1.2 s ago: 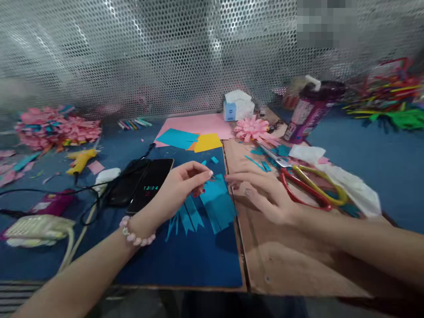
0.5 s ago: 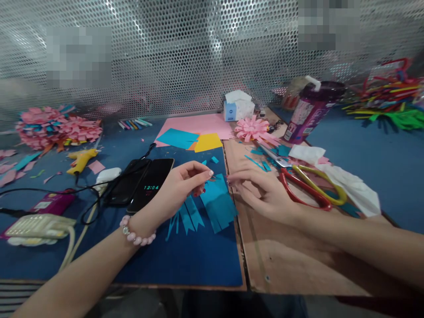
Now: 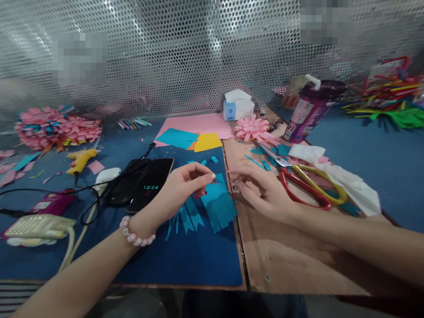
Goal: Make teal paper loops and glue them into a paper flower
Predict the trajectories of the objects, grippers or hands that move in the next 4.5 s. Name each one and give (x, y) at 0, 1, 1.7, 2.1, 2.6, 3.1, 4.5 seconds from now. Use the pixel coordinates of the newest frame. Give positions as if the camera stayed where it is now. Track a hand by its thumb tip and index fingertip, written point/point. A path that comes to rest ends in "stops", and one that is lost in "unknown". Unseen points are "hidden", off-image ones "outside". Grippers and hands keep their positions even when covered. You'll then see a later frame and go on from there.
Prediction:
left hand: (214, 176)/(213, 178) (217, 178)/(213, 180) (217, 178)/(214, 180) (218, 179)/(215, 182) (218, 179)/(215, 182) (217, 178)/(215, 178) (224, 185)/(221, 184)
right hand: (239, 184)/(227, 173) (236, 180)/(231, 177) (241, 185)/(226, 183) (230, 188)/(227, 189) (242, 171)/(241, 174) (243, 165)/(242, 164) (229, 192)/(229, 187)

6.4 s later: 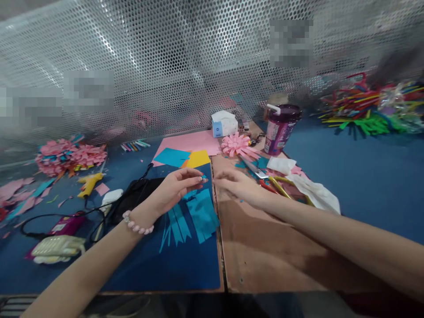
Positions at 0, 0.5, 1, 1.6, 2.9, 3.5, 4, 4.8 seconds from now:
left hand: (202, 179)/(201, 176) (202, 188)/(204, 184) (202, 186)/(206, 182) (201, 175)/(203, 169) (212, 193)/(214, 202) (207, 187)/(209, 196) (207, 185)/(212, 191) (213, 191)/(222, 194)
right hand: (216, 176)/(219, 180) (208, 194)/(209, 188) (210, 191)/(209, 188) unknown

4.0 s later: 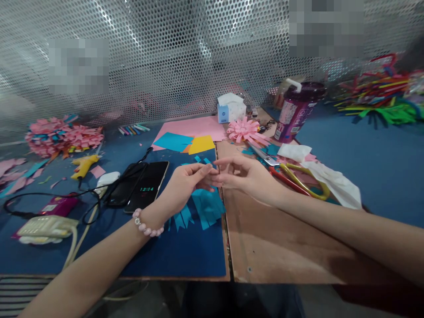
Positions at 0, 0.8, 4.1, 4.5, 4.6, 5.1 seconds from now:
left hand: (214, 166)/(218, 174) (221, 174)/(231, 177) unknown
right hand: (219, 175)/(214, 165) (224, 172)/(221, 176) (203, 238)/(189, 245) unknown

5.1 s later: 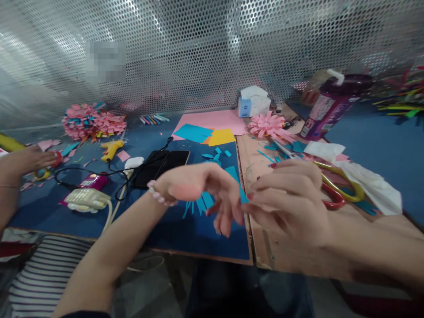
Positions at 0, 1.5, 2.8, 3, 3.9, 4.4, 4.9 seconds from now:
left hand: (188, 175)/(234, 200) (190, 184)/(189, 189) (233, 172)/(235, 174) (228, 171)/(231, 173) (227, 172)/(228, 175) (229, 179)/(233, 180) (229, 182)/(229, 181)
right hand: (247, 201)/(248, 200) (214, 178)/(211, 181) (242, 169)/(248, 177) (241, 174)/(241, 181) (236, 178)/(244, 181) (244, 194)/(250, 195) (236, 177)/(238, 181)

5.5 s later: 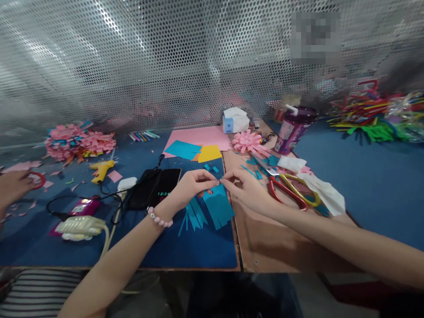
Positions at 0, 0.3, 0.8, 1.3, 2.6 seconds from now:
left hand: (219, 183)/(216, 184) (219, 183)/(216, 184) (220, 185)/(216, 184) (221, 185)/(216, 184) (127, 146)/(122, 148)
right hand: (222, 180)/(222, 183) (223, 180)/(223, 183) (223, 180)/(223, 184) (222, 181)/(223, 185) (154, 209)/(178, 224)

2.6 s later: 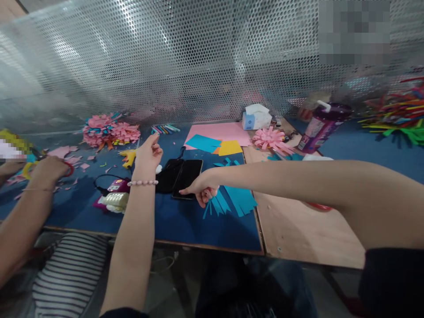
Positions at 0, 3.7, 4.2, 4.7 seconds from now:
yellow hot glue gun: (129, 157) (129, 157) (131, 152) (145, 78)
small pink paper piece: (144, 162) (144, 162) (141, 133) (137, 93)
left hand: (159, 134)/(154, 136) (100, 142)/(100, 143) (95, 144)/(90, 148) (107, 136)/(92, 146)
right hand: (180, 193)/(202, 209) (167, 145)/(170, 146) (114, 157)/(118, 156) (154, 79)/(147, 85)

